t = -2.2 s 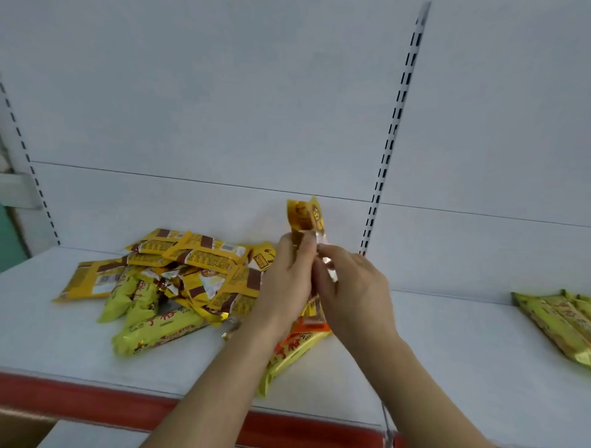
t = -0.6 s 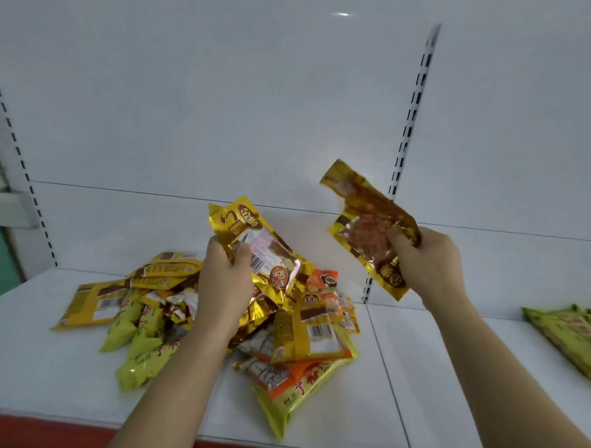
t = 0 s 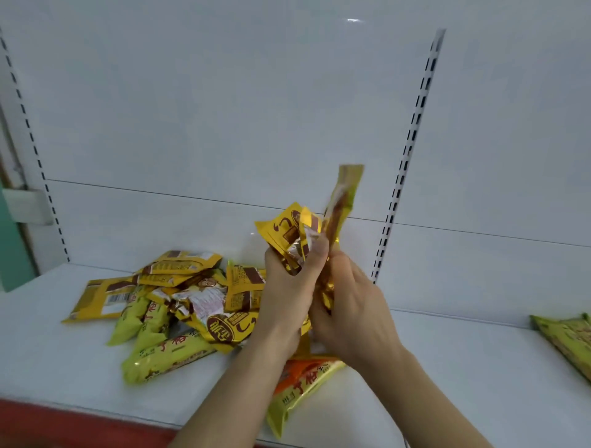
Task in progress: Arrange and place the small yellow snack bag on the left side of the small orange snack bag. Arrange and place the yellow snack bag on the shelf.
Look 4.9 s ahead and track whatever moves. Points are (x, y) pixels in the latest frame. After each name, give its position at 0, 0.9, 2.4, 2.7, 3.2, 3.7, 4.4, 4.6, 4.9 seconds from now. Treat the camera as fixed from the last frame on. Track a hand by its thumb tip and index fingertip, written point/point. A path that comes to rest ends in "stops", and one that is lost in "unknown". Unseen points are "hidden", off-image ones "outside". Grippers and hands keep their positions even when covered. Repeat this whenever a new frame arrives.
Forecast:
bunch of small gold-yellow snack bags: (307, 248) (353, 282) (466, 322) stops
bunch of yellow snack bags with brown stripes: (294, 332) (294, 332) (294, 332) (303, 331) (286, 314) (192, 310) (156, 299) (111, 279) (82, 278)
left hand: (328, 239)/(306, 236) (359, 257)/(346, 255) (382, 306)/(360, 281) (292, 313)/(271, 307) (292, 301)/(276, 289) (191, 308)/(193, 286) (163, 277)/(174, 276) (109, 270)/(116, 264) (82, 271)/(88, 259)
right hand: (310, 283)/(319, 266) (378, 284)/(398, 257) (398, 327)/(397, 290) (311, 328)/(324, 319) (309, 323)/(302, 304) (267, 302)/(256, 279) (215, 287)/(174, 266) (192, 273)/(193, 242) (205, 267)/(197, 256)

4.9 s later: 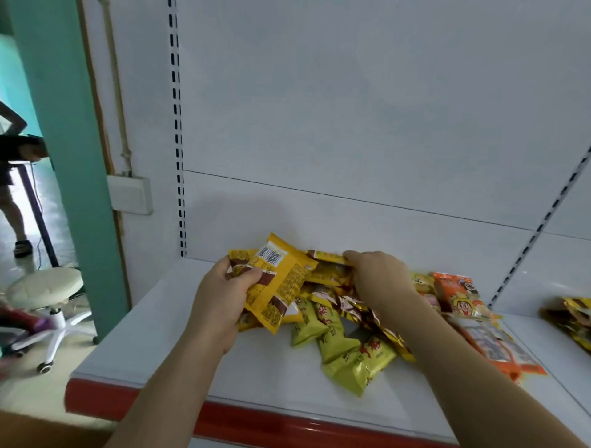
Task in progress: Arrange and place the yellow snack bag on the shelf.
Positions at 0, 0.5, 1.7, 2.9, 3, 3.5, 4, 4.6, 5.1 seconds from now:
bunch of yellow snack bags with brown stripes: (272, 280) (300, 250) (266, 260) (221, 255) (239, 255) outside outside outside outside
left hand: (259, 271)/(262, 258) (293, 258)/(284, 245) (274, 241)/(242, 244) (203, 229)/(180, 224) (222, 227)/(206, 222) outside/(530, 272) outside outside outside
right hand: (363, 270)/(346, 257) (315, 281)/(318, 280) (271, 307)/(270, 251) (203, 259)/(244, 231) (221, 258)/(252, 237) outside outside outside outside

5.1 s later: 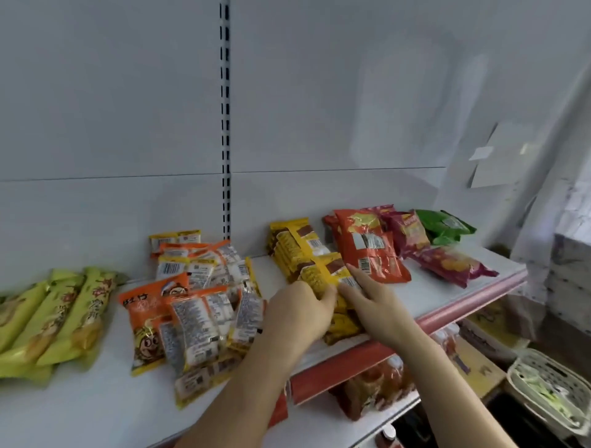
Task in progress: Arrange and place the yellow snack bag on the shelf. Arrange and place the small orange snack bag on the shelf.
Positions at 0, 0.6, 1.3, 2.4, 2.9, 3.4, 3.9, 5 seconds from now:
bunch of yellow snack bags with brown stripes: (328, 288) (312, 291) stops
left hand: (335, 279)/(313, 312) (288, 267)/(263, 249) unknown
right hand: (340, 277)/(346, 252) (313, 268)/(319, 236) outside unknown

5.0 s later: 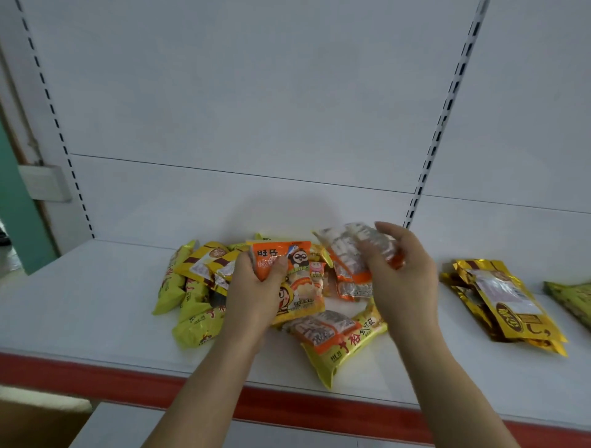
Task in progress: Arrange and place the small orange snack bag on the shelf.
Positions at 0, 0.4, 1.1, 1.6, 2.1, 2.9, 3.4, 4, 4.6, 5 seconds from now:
bunch of small orange snack bags: (291, 280) (291, 271) (315, 289) (326, 275) (325, 278) (530, 334) outside outside outside outside
left hand: (282, 250)/(275, 251) (289, 246)/(273, 242) (307, 261)/(267, 227) (331, 253)/(278, 224) (332, 254)/(273, 231) (520, 299)/(456, 251) outside outside outside outside
right hand: (366, 239)/(372, 222) (339, 273)/(341, 254) (363, 275)/(357, 261) (388, 275)/(381, 255) (381, 258)/(375, 261) (563, 348)/outside outside outside outside outside

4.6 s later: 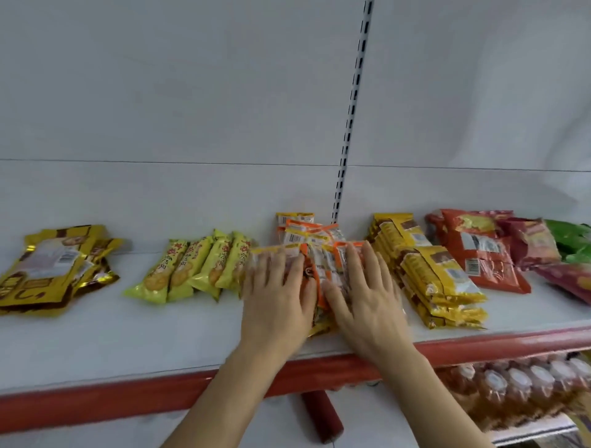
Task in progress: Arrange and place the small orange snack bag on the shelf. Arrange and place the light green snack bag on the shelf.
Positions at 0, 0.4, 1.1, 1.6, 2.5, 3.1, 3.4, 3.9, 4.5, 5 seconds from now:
bunch of small orange snack bags: (316, 277) (311, 284) (300, 297) stops
left hand: (309, 278)/(295, 255) (313, 299)/(284, 263) (267, 301)/(241, 267) outside outside outside outside outside outside outside
right hand: (330, 280)/(352, 242) (329, 292)/(358, 248) (289, 300)/(310, 252) outside/(40, 288) outside outside outside outside outside outside

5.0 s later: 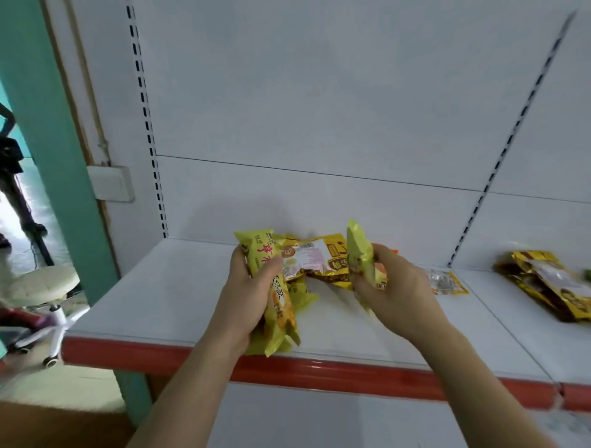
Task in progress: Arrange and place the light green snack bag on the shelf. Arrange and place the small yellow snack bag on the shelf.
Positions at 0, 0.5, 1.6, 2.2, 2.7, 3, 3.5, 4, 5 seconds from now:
bunch of light green snack bags: (272, 291) (297, 277) (545, 328) outside outside outside outside outside hidden
small gold-yellow snack bag: (316, 257) (316, 257) (316, 257) (316, 257) (316, 257) (316, 257) (316, 257) (316, 257) (331, 259)
left hand: (282, 254)/(273, 244) (327, 250)/(285, 227) (553, 317)/(502, 256) outside outside outside outside outside/(584, 285) (340, 281)/(326, 263)
right hand: (353, 275)/(359, 263) (316, 254)/(312, 231) (564, 322)/(564, 293) outside outside outside outside outside (364, 283)/(359, 244)

